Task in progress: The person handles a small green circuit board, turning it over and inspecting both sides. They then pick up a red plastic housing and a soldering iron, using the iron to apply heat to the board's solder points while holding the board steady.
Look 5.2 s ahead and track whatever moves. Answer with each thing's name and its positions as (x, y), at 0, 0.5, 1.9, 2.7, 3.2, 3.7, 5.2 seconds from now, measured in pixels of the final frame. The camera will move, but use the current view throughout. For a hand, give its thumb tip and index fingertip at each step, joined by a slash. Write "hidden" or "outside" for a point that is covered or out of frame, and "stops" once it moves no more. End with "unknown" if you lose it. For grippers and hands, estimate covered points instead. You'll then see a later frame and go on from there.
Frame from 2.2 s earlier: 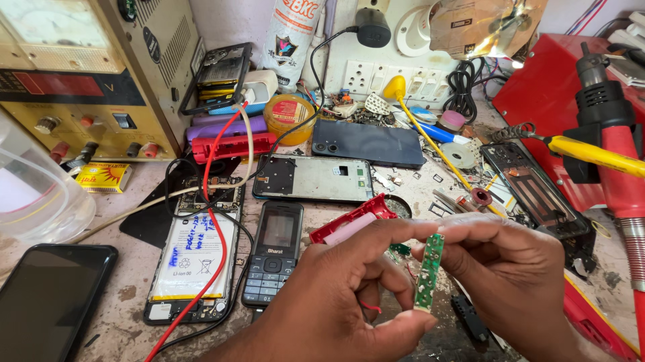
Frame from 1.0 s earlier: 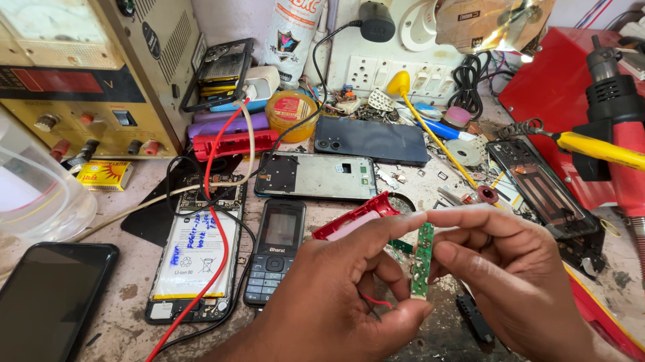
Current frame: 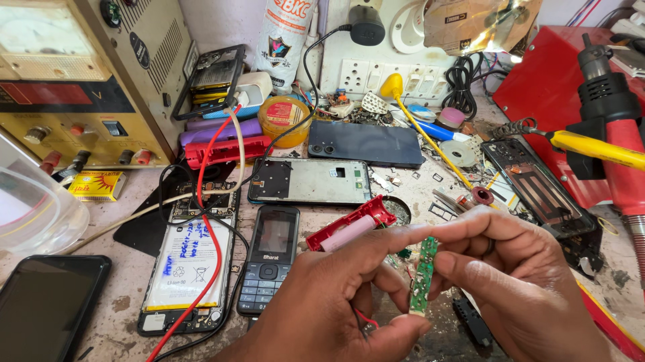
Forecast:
small green circuit board: (423, 276) (423, 272) (420, 265) (417, 264) (419, 262) (421, 269) (422, 270)
left hand: (419, 329)/(431, 225) (418, 329)/(425, 226) (420, 326)/(417, 226) (416, 322)/(414, 223) (416, 322)/(416, 222) (420, 328)/(420, 226) (420, 330)/(421, 225)
right hand: (448, 260)/(434, 238) (449, 260)/(438, 233) (445, 250)/(437, 228) (438, 270)/(433, 232) (443, 263)/(436, 229) stops

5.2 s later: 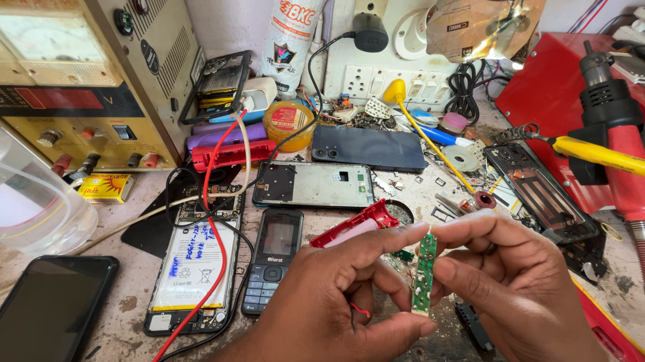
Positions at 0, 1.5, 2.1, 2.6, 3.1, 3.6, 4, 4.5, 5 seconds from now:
small green circuit board: (424, 274) (427, 278) (427, 279) (426, 277) (430, 265) (424, 260) (422, 255) (424, 247) (419, 247)
left hand: (422, 334)/(423, 229) (423, 337)/(428, 234) (424, 339)/(428, 234) (423, 339)/(428, 233) (392, 269)/(383, 220) (378, 247)/(380, 269) (384, 248)/(386, 246) (398, 266)/(400, 256) (395, 264)/(387, 268)
right hand: (450, 267)/(440, 239) (456, 262)/(446, 242) (455, 263)/(444, 244) (453, 261)/(444, 242) (458, 255)/(446, 224) (453, 252)/(441, 224) (446, 250)/(439, 223) (445, 253)/(441, 227) (438, 260)/(439, 231)

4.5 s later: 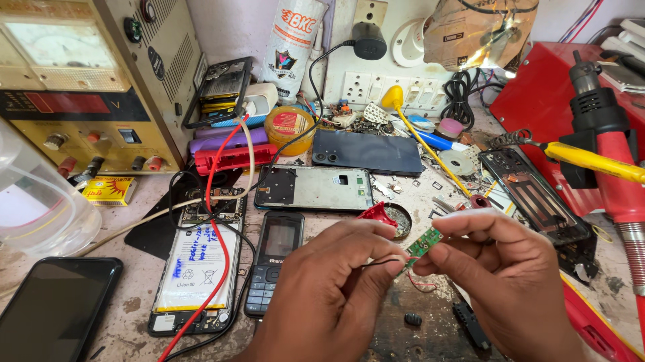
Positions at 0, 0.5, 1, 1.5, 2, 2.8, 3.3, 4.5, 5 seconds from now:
small green circuit board: (420, 246) (416, 247) (413, 252) (413, 254) (411, 255) (405, 256) (406, 257) (391, 236) (368, 216)
yellow soldering iron: (592, 160) (592, 160) (592, 160) (592, 160) (592, 160) (592, 160) (592, 160) (641, 144) (526, 171)
left hand: (396, 263)/(397, 253) (393, 263)/(385, 266) (393, 269)/(383, 270) (399, 273)/(385, 270) (400, 277)/(385, 263) (396, 273)/(404, 261) (391, 277)/(399, 256) (382, 252)/(383, 244) (365, 233)/(367, 226)
right hand: (441, 253)/(438, 228) (435, 259)/(435, 231) (430, 265)/(427, 235) (430, 270)/(428, 240) (422, 265)/(427, 240) (420, 268)/(415, 238) (420, 272)/(418, 241) (607, 148)/(592, 149) (506, 178)/(496, 168)

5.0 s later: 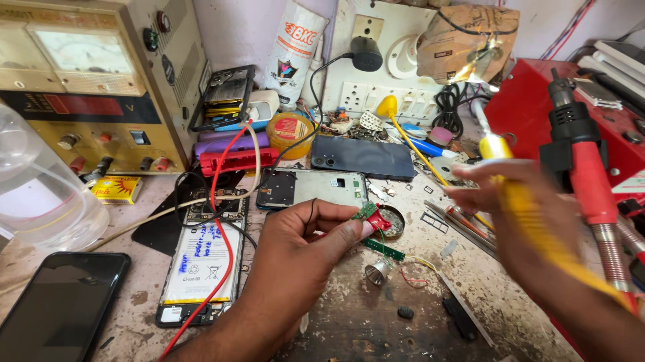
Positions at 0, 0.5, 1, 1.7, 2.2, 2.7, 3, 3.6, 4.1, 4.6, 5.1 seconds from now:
small green circuit board: (364, 212) (369, 214) (363, 212) (358, 218) (356, 217) (358, 218) (358, 218) (358, 222) stops
yellow soldering iron: (507, 173) (447, 192) (442, 189) (487, 206) (528, 249) (530, 252) (530, 256) (521, 296) (527, 294) (539, 286) (517, 310)
red plastic housing with pink battery: (376, 221) (374, 227) (336, 271) (336, 264) stops
left hand: (361, 227)/(363, 222) (363, 230)/(365, 224) (356, 227)/(360, 226) (352, 231)/(352, 229) (353, 229)/(350, 229) (352, 230)/(351, 227) (353, 232)/(351, 227) (354, 233)/(353, 230) (352, 233)/(352, 229) (354, 234)/(356, 228) (351, 238)/(352, 233)
right hand: (489, 179)/(480, 170) (420, 202)/(418, 174) (420, 211)/(417, 170) (495, 202)/(488, 201) (535, 211)/(523, 207) (533, 226)/(520, 219) (529, 236)/(516, 228) (527, 250)/(515, 240) (527, 253)/(512, 242) (525, 259)/(511, 246) (523, 263)/(508, 247)

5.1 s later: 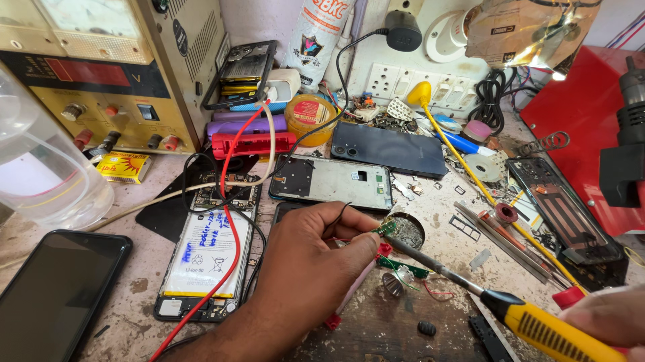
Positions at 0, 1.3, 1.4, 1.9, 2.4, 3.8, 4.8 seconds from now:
small green circuit board: (385, 229) (420, 327) (418, 327) (419, 329) (417, 335) (423, 336) (431, 341)
yellow soldering iron: (556, 337) outside outside outside outside outside outside
left hand: (375, 242)/(375, 236) (403, 332)/(402, 324) (400, 333)/(399, 325) (401, 336)/(401, 327) (395, 336)/(399, 331) (404, 338)/(404, 333) (415, 347)/(419, 341)
right hand: (565, 283)/(546, 262) outside outside outside outside outside outside

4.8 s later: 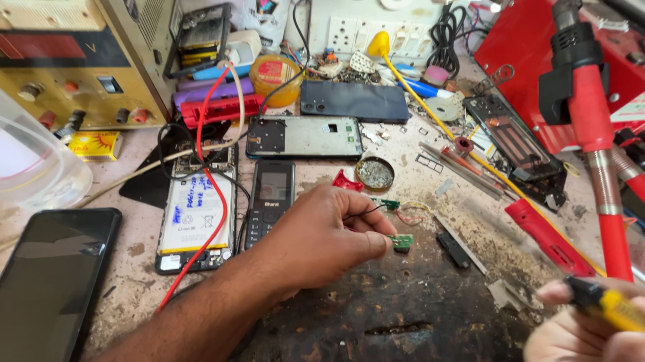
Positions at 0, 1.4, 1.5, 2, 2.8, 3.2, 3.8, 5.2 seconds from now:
small green circuit board: (400, 240) (429, 173) (429, 174) (445, 163) (450, 165) (449, 177) (450, 178) (442, 170)
yellow soldering iron: (625, 312) (563, 168) (562, 169) (581, 152) (584, 145) (580, 147) (583, 148) (566, 151)
white plastic strip: hidden hidden hidden hidden hidden hidden (395, 228) (425, 197)
left hand: (387, 247)/(391, 243) (414, 215)/(405, 204) (418, 216)/(411, 205) (390, 164)/(386, 175) (397, 162)/(395, 148) (392, 173)/(388, 180) (400, 189)/(395, 185) (399, 185)/(383, 164)
right hand: (593, 311)/(611, 288) (465, 183)/(533, 138) (467, 185)/(536, 142) (482, 178)/(505, 158) (486, 176)/(510, 159) (483, 180)/(505, 164) (483, 179)/(503, 164) (481, 174)/(559, 134)

